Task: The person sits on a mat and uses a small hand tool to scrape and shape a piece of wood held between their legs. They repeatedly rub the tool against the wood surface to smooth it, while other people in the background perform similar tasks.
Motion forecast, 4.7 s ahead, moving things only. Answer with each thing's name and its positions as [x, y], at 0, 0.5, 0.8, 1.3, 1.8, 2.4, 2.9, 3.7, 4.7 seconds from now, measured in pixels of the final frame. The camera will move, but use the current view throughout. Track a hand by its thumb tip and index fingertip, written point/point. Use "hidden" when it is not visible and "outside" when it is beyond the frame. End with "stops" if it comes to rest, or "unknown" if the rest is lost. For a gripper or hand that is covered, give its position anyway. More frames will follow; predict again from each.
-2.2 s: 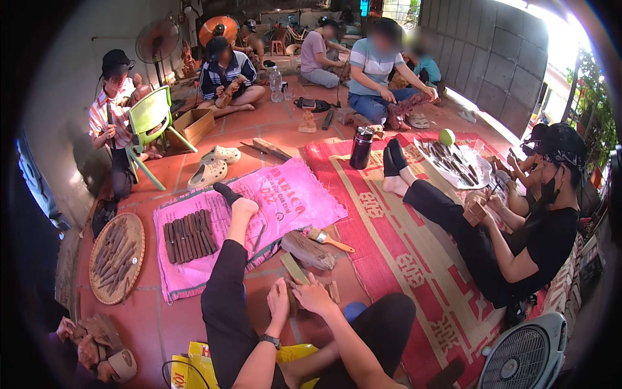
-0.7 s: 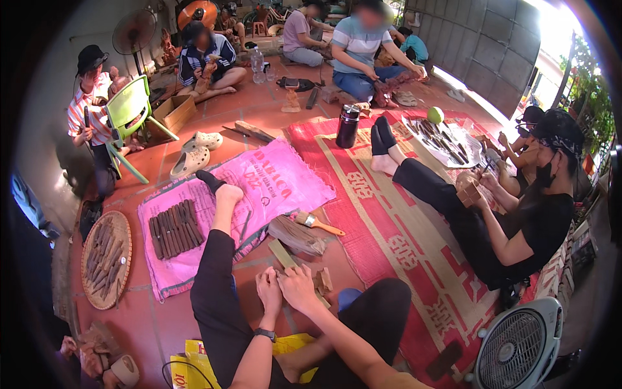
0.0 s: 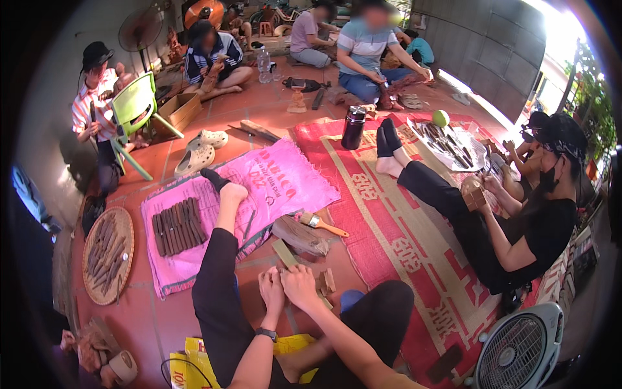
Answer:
small metal carving blade: [280, 271] [286, 271] [286, 271] [286, 271] [288, 270] stops
right hand: [285, 274]/[288, 274] [289, 273]/[293, 275] [291, 274]/[293, 273] [291, 272]/[294, 272] [292, 272]/[295, 271] [293, 272]/[297, 273] stops

